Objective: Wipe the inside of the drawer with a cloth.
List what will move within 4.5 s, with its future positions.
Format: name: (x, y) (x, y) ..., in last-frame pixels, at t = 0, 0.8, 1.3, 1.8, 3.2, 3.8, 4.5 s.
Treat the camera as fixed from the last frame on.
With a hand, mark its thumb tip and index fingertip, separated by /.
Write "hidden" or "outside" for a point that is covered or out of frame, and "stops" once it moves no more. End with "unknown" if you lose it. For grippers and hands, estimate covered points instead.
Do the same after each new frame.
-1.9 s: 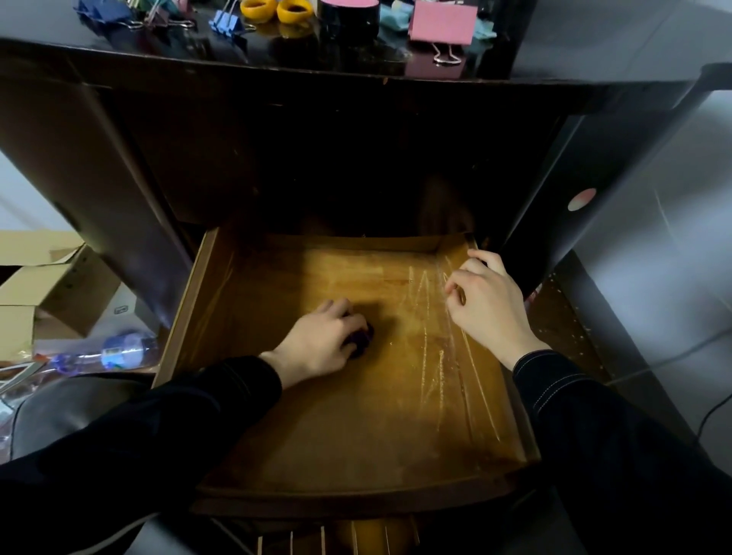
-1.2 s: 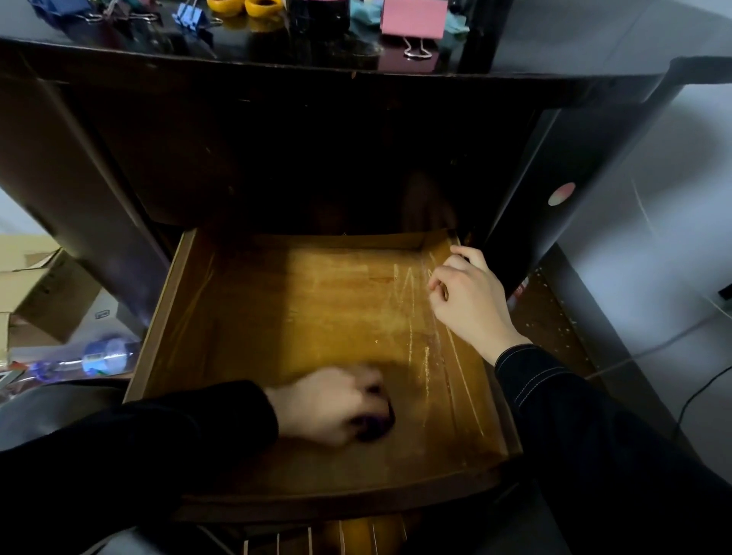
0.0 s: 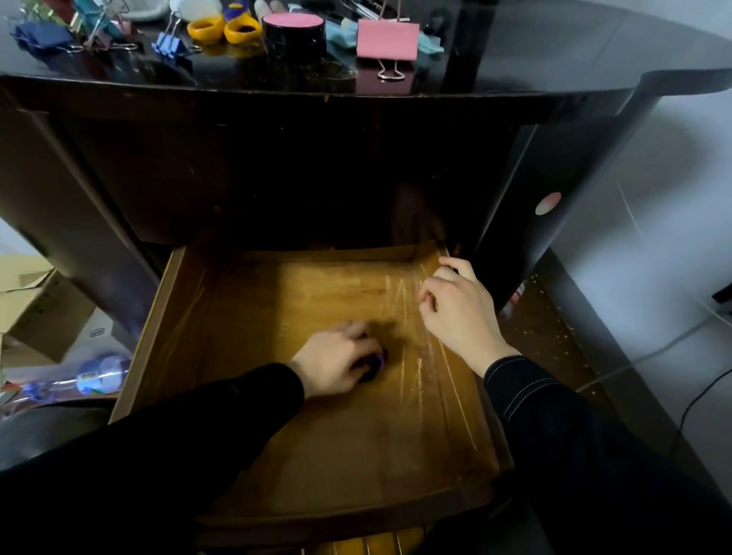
purple cloth: (371, 365) (378, 382) (366, 282) (355, 293) (375, 305) (374, 342) (377, 370)
left hand: (369, 366)/(381, 346) (374, 382)/(387, 363) (360, 280)/(367, 267) (347, 291)/(356, 274) (358, 307)/(378, 291) (362, 344)/(382, 336) (375, 392)/(390, 356)
right hand: (429, 300)/(426, 306) (429, 300)/(427, 307) (427, 298)/(426, 305) (425, 298)/(423, 303) (426, 295)/(425, 296) (428, 293)/(425, 299) (432, 295)/(432, 273)

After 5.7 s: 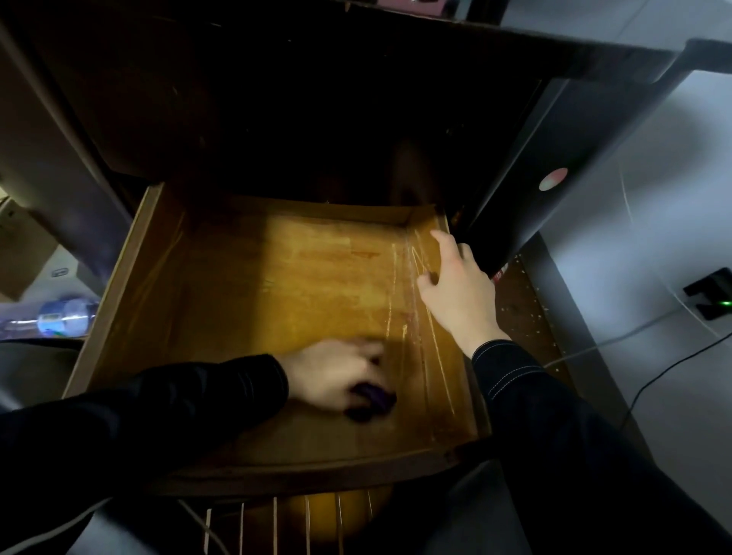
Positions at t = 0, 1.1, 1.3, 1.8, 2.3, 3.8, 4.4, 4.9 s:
purple cloth: (372, 400) (377, 320) (381, 361) (382, 350) (380, 363) (396, 338) (399, 328) (400, 316)
left hand: (372, 402)/(394, 391) (380, 320)/(392, 305) (385, 362)/(396, 347) (385, 349)/(397, 333) (385, 366)/(397, 349) (399, 339)/(408, 320) (395, 337)/(399, 307) (394, 321)/(399, 295)

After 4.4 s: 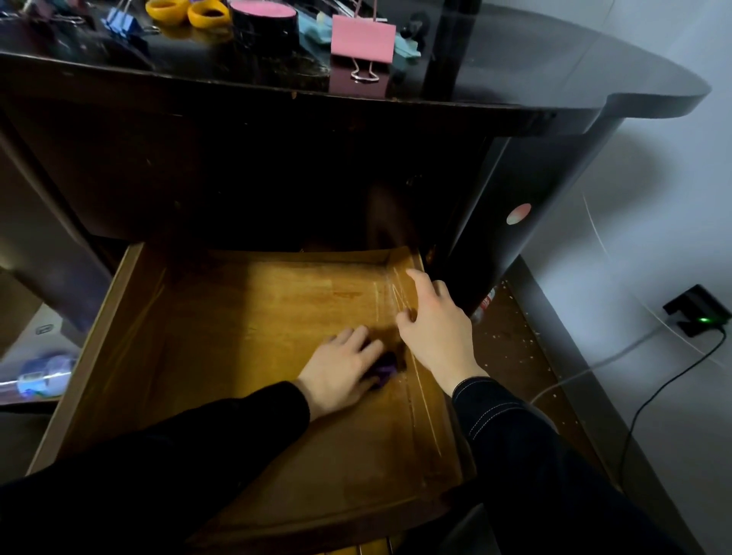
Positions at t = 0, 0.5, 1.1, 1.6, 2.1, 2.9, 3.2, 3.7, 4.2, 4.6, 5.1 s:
purple cloth: (382, 367) (383, 355) (387, 344) (386, 407) (378, 427) (364, 325) (374, 297) (373, 280) (391, 403) (387, 318) (390, 412)
left hand: (379, 377)/(381, 346) (378, 360)/(381, 334) (385, 346)/(388, 326) (379, 403)/(399, 387) (365, 429)/(388, 412) (360, 323)/(368, 302) (367, 299)/(370, 279) (369, 276)/(369, 268) (388, 402)/(397, 392) (390, 317)/(388, 306) (387, 414)/(398, 404)

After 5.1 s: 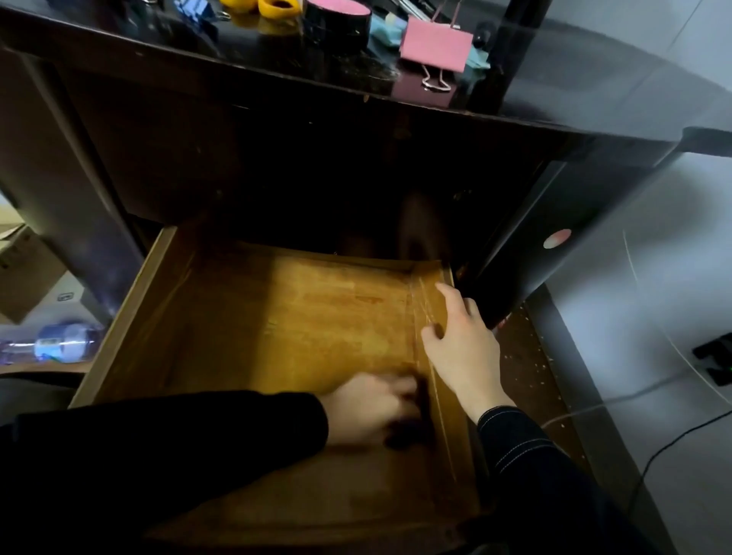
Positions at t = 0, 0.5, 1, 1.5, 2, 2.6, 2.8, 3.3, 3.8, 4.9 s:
purple cloth: (404, 428) (357, 381) (314, 370) (269, 409) (147, 474) (146, 482) (143, 479) (137, 483) (145, 485) (183, 490)
left hand: (401, 430)/(412, 420) (363, 377)/(372, 357) (300, 360)/(303, 329) (172, 314)/(184, 288) (175, 299)/(181, 285) (169, 301)/(176, 298) stops
right hand: (430, 322)/(442, 281) (428, 331)/(450, 288) (318, 335)/(308, 299) (239, 409)/(252, 384) (123, 489)/(124, 461) (145, 510)/(129, 473) (132, 511)/(119, 473) (123, 515)/(102, 485) (130, 512)/(92, 496) (179, 509)/(140, 502)

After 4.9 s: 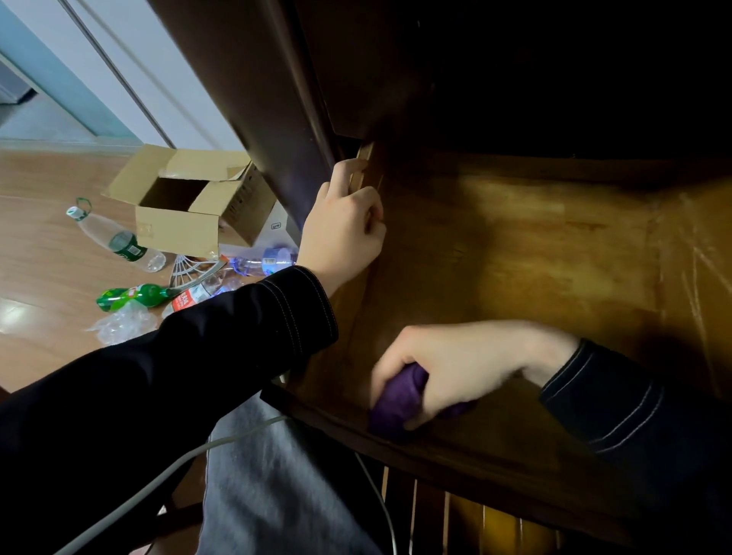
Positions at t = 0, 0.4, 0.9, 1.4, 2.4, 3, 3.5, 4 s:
purple cloth: (401, 400) (374, 379) (369, 390) (379, 397) (397, 407) (447, 418) (440, 415) (431, 411)
right hand: (400, 417)/(367, 401) (376, 391)/(359, 368) (374, 411)/(352, 385) (385, 420)/(364, 388) (400, 432)/(384, 414) (453, 448)/(423, 432) unknown

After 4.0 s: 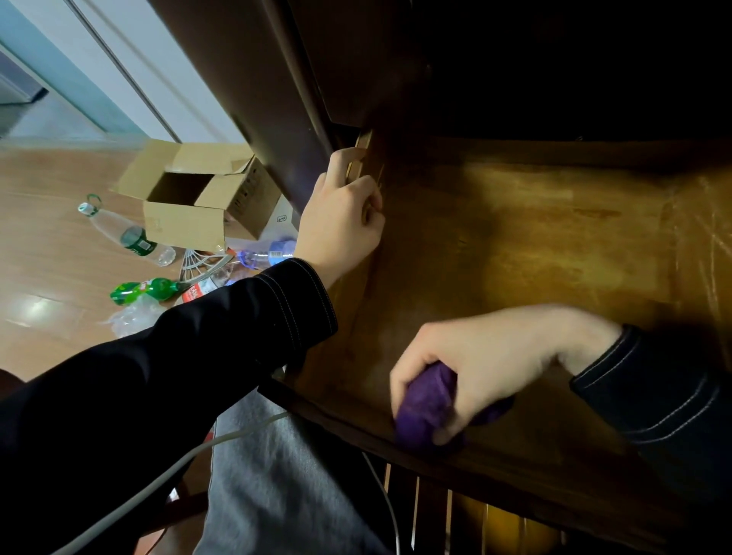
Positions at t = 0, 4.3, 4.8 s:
purple cloth: (429, 406) hidden (511, 436)
left hand: (369, 213)/(375, 213) (465, 321)/(489, 248) (466, 322)/(490, 247)

